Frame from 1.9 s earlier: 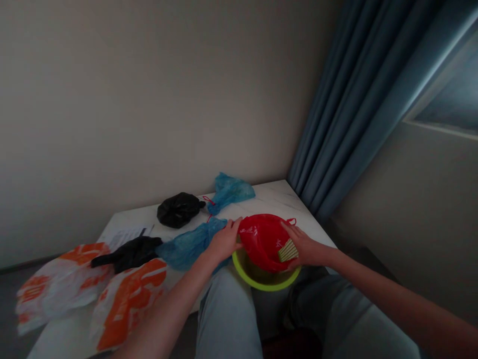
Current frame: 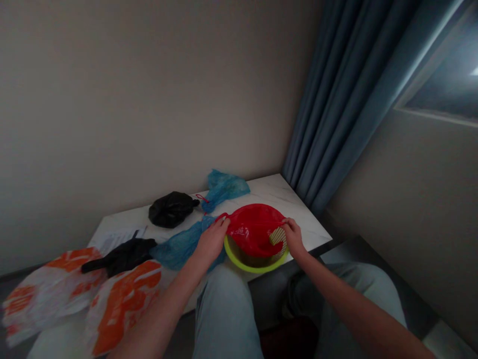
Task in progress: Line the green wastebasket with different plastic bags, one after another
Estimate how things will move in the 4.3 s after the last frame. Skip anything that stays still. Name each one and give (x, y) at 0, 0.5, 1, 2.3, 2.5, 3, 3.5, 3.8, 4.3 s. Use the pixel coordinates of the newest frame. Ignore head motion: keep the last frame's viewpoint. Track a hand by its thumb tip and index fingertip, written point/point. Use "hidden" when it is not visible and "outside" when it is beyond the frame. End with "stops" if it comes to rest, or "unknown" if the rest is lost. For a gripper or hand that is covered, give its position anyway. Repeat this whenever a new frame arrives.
red plastic bag: (254, 227) (247, 225) (246, 226) (241, 228) (241, 227) (238, 225) stops
green wastebasket: (256, 244) (249, 239) (249, 239) (247, 239) (247, 238) (243, 233) (247, 234) stops
left hand: (227, 233)/(232, 226) (214, 241)/(220, 232) (217, 260)/(221, 256) (239, 265)/(238, 238) (236, 270)/(236, 240) (216, 215)/(215, 214) unknown
right hand: (283, 225)/(281, 226) (275, 221)/(276, 213) (275, 223)/(283, 232) (274, 223)/(276, 228) (273, 223)/(275, 227) (265, 198)/(265, 207) (249, 201)/(252, 203) (251, 203)/(252, 204) (257, 191)/(259, 195)

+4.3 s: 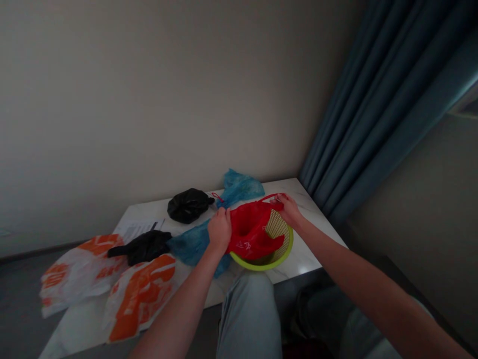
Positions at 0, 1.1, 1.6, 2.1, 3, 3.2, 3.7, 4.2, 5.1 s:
red plastic bag: (252, 230) (257, 232) (257, 225) (258, 228) (268, 235) (269, 240) (266, 231) (263, 222) (253, 222)
left hand: (228, 211)/(227, 216) (248, 219)/(258, 208) (237, 215)/(241, 205) (232, 210)/(233, 219) (260, 263)/(262, 253) (254, 266)/(259, 254) (224, 244)/(206, 237) (218, 222)/(225, 219) (196, 234)/(201, 229)
right hand: (276, 195)/(278, 199) (271, 207)/(276, 206) (266, 197)/(265, 198) unknown

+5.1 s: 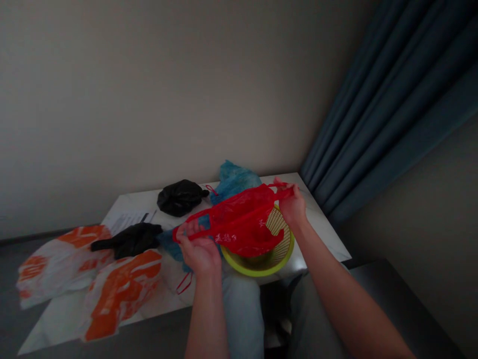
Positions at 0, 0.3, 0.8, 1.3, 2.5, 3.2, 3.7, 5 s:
red plastic bag: (243, 221) (244, 226) (257, 233) (261, 236) (257, 234) (253, 234) (254, 233) (248, 237)
left hand: (178, 233)/(186, 227) (175, 235)/(192, 235) (258, 231)/(263, 223) (262, 228)/(267, 225) (253, 228)/(254, 223) (245, 229)/(249, 229) (243, 234)/(252, 234) (241, 227)/(239, 223)
right hand: (295, 182)/(289, 190) (292, 186)/(287, 198) (257, 213)/(259, 228) (264, 212)/(263, 221) (259, 226)/(261, 224) (258, 235)/(251, 243) (256, 236)/(250, 244) (257, 231)/(256, 232)

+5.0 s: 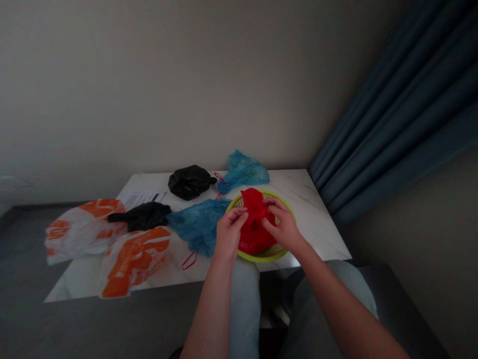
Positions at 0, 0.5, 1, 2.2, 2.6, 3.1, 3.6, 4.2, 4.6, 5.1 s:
red plastic bag: (255, 223) (250, 221) (261, 218) (181, 181) (148, 177) (150, 187) stops
blue drawstring bag: (244, 171) (244, 171) (244, 171) (244, 171) (244, 171) (244, 171) (244, 168) (243, 165) (217, 193) outside
left hand: (248, 214)/(247, 210) (212, 213)/(206, 217) (230, 208)/(233, 205) (158, 178)/(157, 176) (159, 181)/(153, 174) unknown
right hand: (263, 219)/(262, 220) (287, 210)/(288, 213) (295, 196)/(294, 199) (316, 191)/(316, 192) (306, 192)/(307, 192) (300, 189)/(301, 191) (298, 188)/(299, 191) (296, 185)/(295, 188) (232, 266)/(230, 215) unknown

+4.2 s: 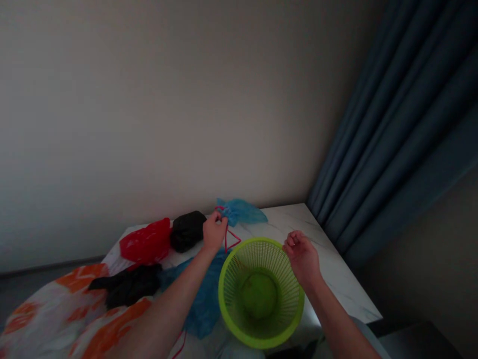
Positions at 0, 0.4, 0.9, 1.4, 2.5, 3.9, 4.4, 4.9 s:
blue drawstring bag: (239, 212) (197, 290) hidden hidden hidden outside hidden (257, 313)
left hand: (223, 220)/(223, 224) (182, 351)/(175, 346) unknown
right hand: (295, 235)/(294, 238) outside/(209, 329) unknown

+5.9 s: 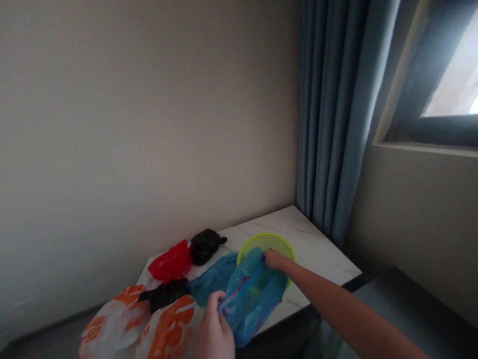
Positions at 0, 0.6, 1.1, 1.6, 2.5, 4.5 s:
blue drawstring bag: (252, 294) (264, 261) (264, 257) (263, 266) (267, 268) (268, 269)
left hand: (216, 312)/(225, 297) (234, 249)/(234, 256) (236, 238)/(240, 244) unknown
right hand: (268, 261)/(263, 261) (284, 234)/(286, 239) (280, 229)/(278, 230) (289, 244)/(288, 245) (303, 289)/(297, 285) unknown

